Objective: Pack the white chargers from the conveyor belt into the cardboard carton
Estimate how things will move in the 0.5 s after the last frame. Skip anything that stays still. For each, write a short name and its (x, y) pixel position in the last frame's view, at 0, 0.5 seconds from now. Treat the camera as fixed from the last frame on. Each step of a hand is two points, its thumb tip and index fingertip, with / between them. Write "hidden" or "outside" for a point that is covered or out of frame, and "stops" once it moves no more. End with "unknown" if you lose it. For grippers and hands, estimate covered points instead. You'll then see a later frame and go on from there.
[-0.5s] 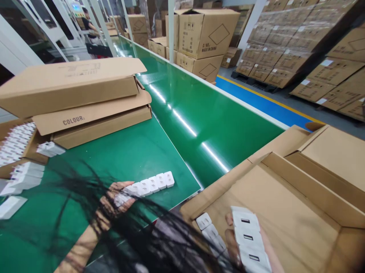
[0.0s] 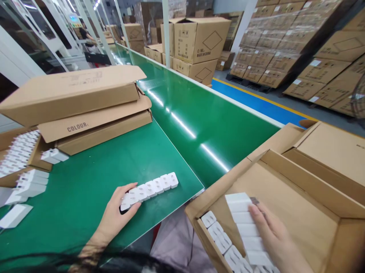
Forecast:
short stack of white chargers: (248, 230) (230, 228)
left hand: (137, 201)/(136, 186) (127, 201)/(135, 186)
right hand: (246, 206)/(241, 212) (233, 228)/(228, 218)

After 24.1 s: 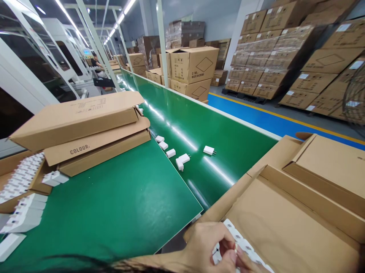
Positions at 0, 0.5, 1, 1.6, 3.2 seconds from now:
white charger: (209, 150) (209, 150) (213, 155) (232, 171) hidden
white charger: (180, 165) (186, 168) (192, 171) (214, 165) hidden
white charger: (184, 159) (184, 159) (184, 159) (222, 169) hidden
left hand: (233, 262)/(230, 257) (188, 181)/(190, 177) (185, 177)/(188, 170) (205, 177)/(210, 172) unknown

